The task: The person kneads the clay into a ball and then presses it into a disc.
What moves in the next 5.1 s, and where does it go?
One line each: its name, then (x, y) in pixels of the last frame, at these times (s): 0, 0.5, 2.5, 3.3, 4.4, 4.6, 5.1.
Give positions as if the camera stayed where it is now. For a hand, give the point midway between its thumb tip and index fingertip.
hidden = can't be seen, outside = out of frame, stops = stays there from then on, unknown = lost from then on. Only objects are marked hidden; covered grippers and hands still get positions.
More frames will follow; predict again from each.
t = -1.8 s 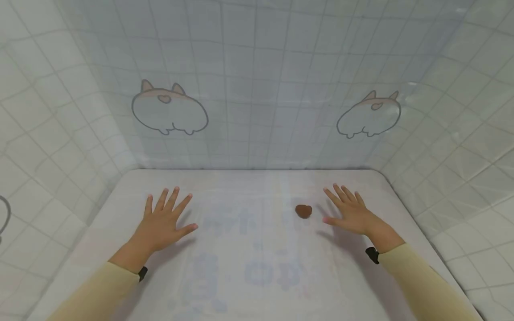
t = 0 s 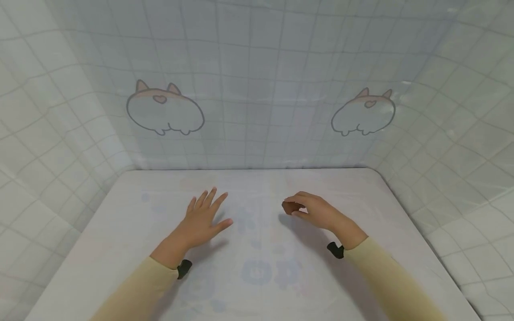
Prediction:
brown lump of clay: (291, 208) (276, 208) (261, 209) (259, 209) (273, 214) (270, 212) (259, 209)
right hand: (283, 211) (268, 211) (236, 201) (260, 189) (276, 169) (273, 170) (256, 184)

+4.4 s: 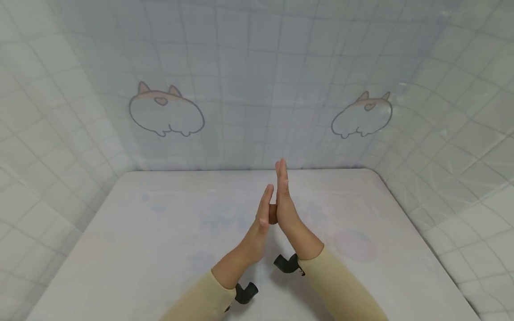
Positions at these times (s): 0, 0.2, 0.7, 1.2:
brown lump of clay: (273, 214) (270, 212) (259, 209) (261, 208)
left hand: (257, 201) (253, 200) (235, 180) (241, 177)
right hand: (276, 169) (273, 170) (256, 185) (264, 189)

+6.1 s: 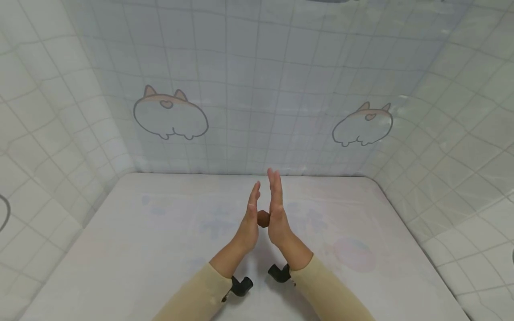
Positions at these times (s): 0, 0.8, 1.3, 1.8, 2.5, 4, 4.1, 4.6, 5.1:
brown lump of clay: (263, 218) (262, 219) (258, 219) (268, 221) (253, 219) (261, 221) (262, 221) (269, 222) (263, 222)
left hand: (247, 192) (243, 191) (233, 180) (252, 194) (230, 182) (240, 189) (241, 189) (252, 198) (244, 191)
right hand: (273, 190) (265, 190) (261, 201) (274, 187) (254, 201) (268, 203) (270, 203) (276, 192) (267, 199)

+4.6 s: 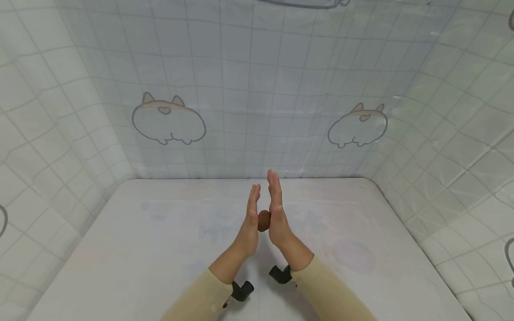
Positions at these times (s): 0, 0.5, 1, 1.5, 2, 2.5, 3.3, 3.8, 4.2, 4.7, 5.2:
brown lump of clay: (264, 221) (259, 221) (258, 225) (261, 225) (258, 224) (258, 227) (259, 222) (256, 223) (256, 229) (263, 227) (265, 223)
left hand: (248, 198) (240, 191) (241, 190) (244, 198) (238, 190) (241, 191) (243, 197) (235, 196) (235, 192) (247, 199) (249, 203)
right hand: (271, 191) (262, 198) (263, 204) (264, 196) (260, 199) (263, 203) (262, 188) (256, 196) (259, 205) (271, 195) (270, 186)

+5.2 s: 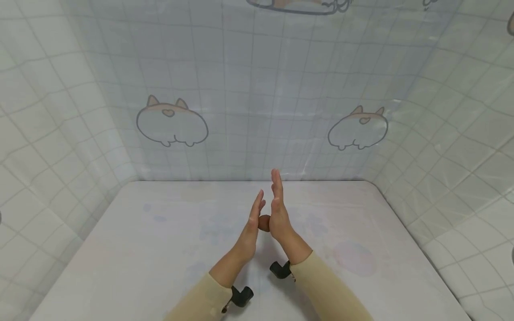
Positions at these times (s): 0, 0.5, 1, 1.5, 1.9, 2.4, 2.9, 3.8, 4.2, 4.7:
brown lump of clay: (264, 223) (257, 224) (256, 226) (262, 224) (262, 223) (255, 221) (256, 224) (259, 221) (256, 220) (254, 218)
left hand: (249, 203) (238, 194) (240, 190) (248, 200) (245, 202) (235, 188) (241, 191) (238, 198) (230, 187) (232, 179)
right hand: (270, 186) (260, 200) (263, 207) (270, 191) (266, 190) (261, 202) (262, 201) (261, 187) (257, 196) (259, 203)

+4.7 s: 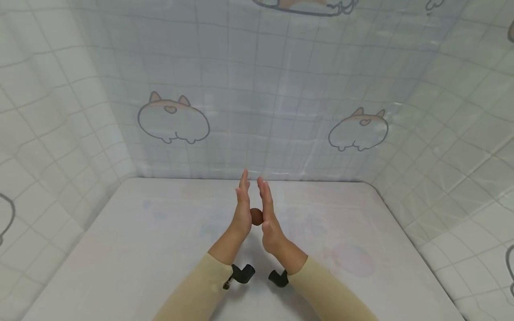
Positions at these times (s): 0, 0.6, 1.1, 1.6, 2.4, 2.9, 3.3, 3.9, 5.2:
left hand: (234, 178) (251, 196) (243, 189) (238, 182) (243, 192) (237, 181) (244, 188) (242, 188) (246, 190)
right hand: (261, 202) (270, 181) (264, 185) (254, 200) (257, 189) (253, 200) (259, 196) (258, 186) (262, 187)

